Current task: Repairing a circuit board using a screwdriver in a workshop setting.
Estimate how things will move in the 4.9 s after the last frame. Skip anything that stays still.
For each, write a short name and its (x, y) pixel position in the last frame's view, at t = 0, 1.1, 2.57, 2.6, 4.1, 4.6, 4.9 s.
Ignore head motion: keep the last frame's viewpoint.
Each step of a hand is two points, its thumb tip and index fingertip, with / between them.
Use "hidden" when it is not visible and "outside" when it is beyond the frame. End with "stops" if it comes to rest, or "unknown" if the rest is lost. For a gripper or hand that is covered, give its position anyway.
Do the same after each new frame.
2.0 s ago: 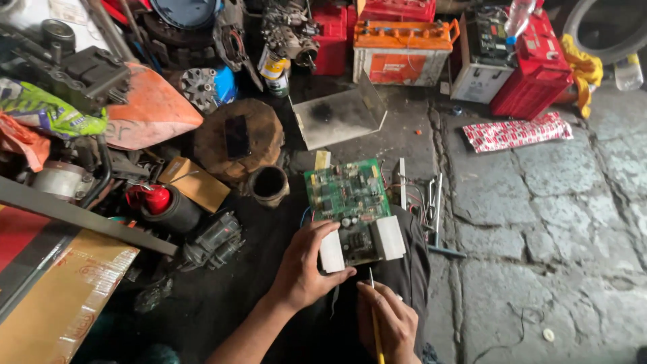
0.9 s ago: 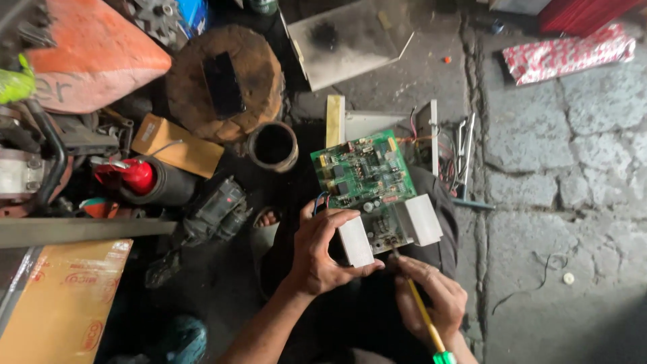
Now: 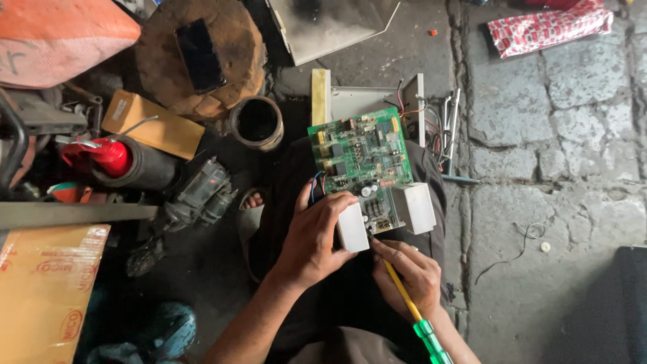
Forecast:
green circuit board with heat sinks: (366, 177) (371, 174) (372, 174) (372, 174) (367, 189) (362, 206) (361, 208)
screwdriver with green handle and yellow shaft: (412, 309) (411, 309) (407, 304) (408, 303) (428, 310) (441, 318) (456, 316)
left hand: (362, 247)/(353, 198) (363, 250)/(356, 199) (365, 249)/(358, 198) (365, 249)/(357, 198) (382, 266)/(365, 213) (387, 272)/(374, 239) (387, 279)/(377, 244)
right hand: (379, 257)/(375, 241) (379, 259)/(377, 247) (381, 252)/(380, 236) (379, 253)/(378, 236) (414, 256)/(418, 245) (417, 273)/(418, 252) (424, 270)/(423, 253)

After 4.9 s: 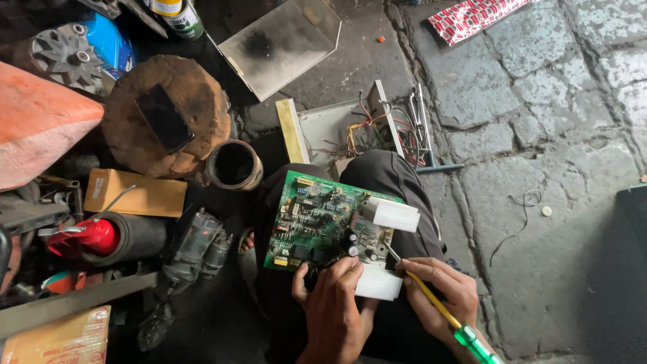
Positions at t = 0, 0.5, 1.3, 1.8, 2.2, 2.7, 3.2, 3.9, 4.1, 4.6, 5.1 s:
green circuit board with heat sinks: (337, 232) (339, 233) (330, 208) (335, 202) stops
screwdriver with green handle and yellow shaft: (451, 320) (452, 318) (441, 295) (434, 302) (433, 302) (437, 300) (433, 302) (429, 302) (431, 303) (425, 309) (423, 310)
left hand: (379, 295)/(358, 265) (387, 303)/(359, 266) (374, 286)/(349, 244) (365, 288)/(353, 247) (367, 283)/(353, 242) (370, 284)/(354, 243) (367, 284)/(354, 243) (368, 283)/(354, 242) (367, 281)/(353, 240) stops
right hand: (411, 279)/(406, 263) (406, 269)/(402, 254) (393, 254)/(387, 240) (390, 258)/(384, 246) (390, 255)/(386, 243) (395, 251)/(391, 243) (394, 254)/(391, 245) (393, 253)/(388, 245) (393, 250)/(388, 242) (389, 256)/(387, 246) (385, 261)/(380, 250)

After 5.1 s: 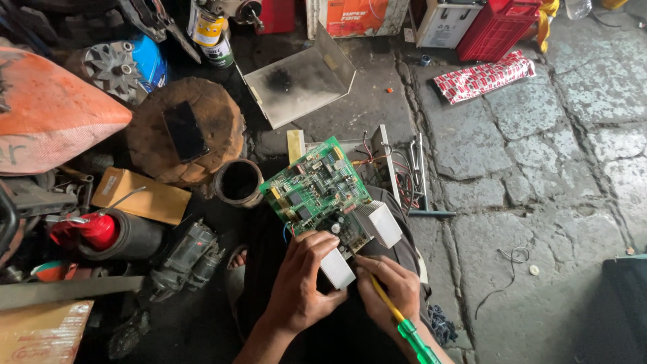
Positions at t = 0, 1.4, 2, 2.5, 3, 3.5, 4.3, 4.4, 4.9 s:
screwdriver with green handle and yellow shaft: (398, 317) (445, 309) (431, 276) (370, 267) (373, 265) (388, 274) (404, 264) (399, 273) (416, 276)
left hand: (344, 284)/(335, 238) (357, 287)/(351, 281) (358, 290)/(348, 282) (357, 281)/(334, 241) (356, 282)/(333, 238) (357, 284)/(331, 232) (360, 298)/(345, 276) (359, 295)/(346, 279) (354, 288)/(350, 280)
right hand: (365, 268)/(362, 257) (388, 288)/(374, 286) (414, 289)/(389, 271) (375, 275)/(362, 236) (379, 268)/(359, 235) (381, 286)/(361, 253) (379, 292)/(354, 286) (375, 291)/(356, 286) (397, 280)/(388, 273)

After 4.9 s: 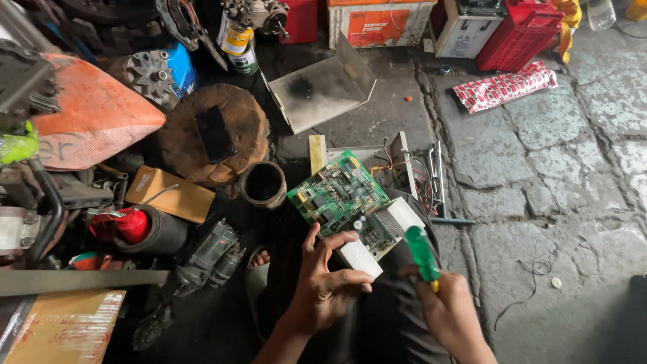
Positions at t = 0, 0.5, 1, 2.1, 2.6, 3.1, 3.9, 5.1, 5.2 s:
green circuit board with heat sinks: (351, 210) (352, 215) (354, 215) (359, 219) stops
screwdriver with green handle and yellow shaft: (434, 283) (391, 271) (418, 283) (442, 324) (438, 325) (434, 324) (434, 332) stops
left hand: (372, 291)/(369, 283) (380, 295)/(349, 230) (373, 289)/(357, 234) (378, 295)/(357, 237) (375, 291)/(359, 242) stops
right hand: (413, 286)/(405, 279) (395, 276)/(386, 238) (395, 290)/(384, 272) (403, 280)/(403, 272) (400, 278)/(399, 273) (401, 278)/(402, 273) (400, 281)/(402, 275) (411, 302)/(410, 291) (412, 301)/(411, 290)

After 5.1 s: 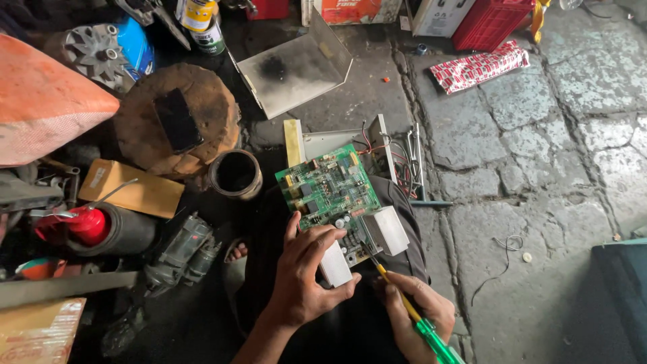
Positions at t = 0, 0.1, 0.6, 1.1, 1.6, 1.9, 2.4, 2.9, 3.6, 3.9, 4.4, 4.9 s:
green circuit board with heat sinks: (338, 207) (337, 207) (336, 205) (340, 274) (332, 264) (332, 263) (332, 263) (337, 262) (314, 296) (303, 330) (298, 312) (317, 286)
screwdriver with green handle and yellow shaft: (414, 315) (415, 316) (418, 322) (433, 320) (447, 334) (440, 335) (428, 336) (415, 338) (430, 345) (429, 334) (395, 356) (397, 344)
left hand: (358, 279)/(341, 232) (358, 280)/(341, 232) (364, 279)/(326, 224) (300, 256)/(324, 209) (276, 228)/(290, 183) outside/(332, 354) outside (333, 306)/(288, 262) (294, 273)/(282, 252) (331, 257)/(325, 238) (322, 219)/(335, 227) (322, 217)/(333, 216)
right hand: (392, 286)/(391, 275) (393, 285)/(392, 274) (392, 288)/(390, 270) (418, 307)/(417, 288) (431, 312)/(420, 289) outside outside (365, 318)/(357, 308) (398, 324)/(383, 302) (378, 317)/(376, 304) (359, 343)/(366, 325) (357, 313)/(359, 289)

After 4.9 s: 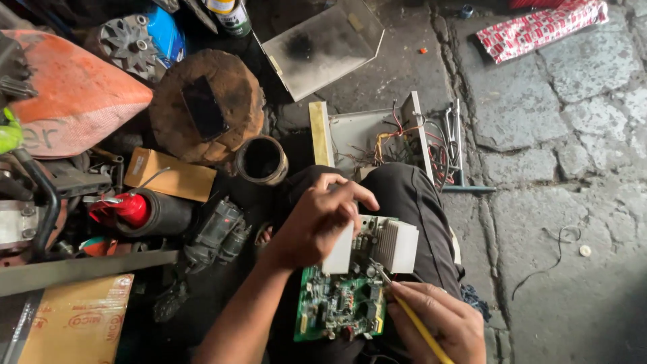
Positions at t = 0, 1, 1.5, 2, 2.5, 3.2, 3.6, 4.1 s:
green circuit board with heat sinks: (351, 278) (362, 298) (342, 290) (363, 250) (359, 239) (356, 232) stops
screwdriver with green handle and yellow shaft: (433, 344) (473, 349) (448, 328) (456, 313) (483, 306) (425, 245) (406, 218) (414, 217)
left hand: (359, 211)/(372, 207) (308, 222)/(351, 205) (384, 212)/(384, 203) (396, 291)/(375, 191) (391, 294)/(365, 207) (382, 282)/(366, 206) stops
right hand: (392, 306)/(395, 283) (413, 316)/(409, 296) (406, 285)/(404, 271) (437, 268)/(438, 243) (420, 259)/(415, 242) (393, 238)/(390, 228) (394, 233)/(385, 227) (391, 230)/(384, 223)

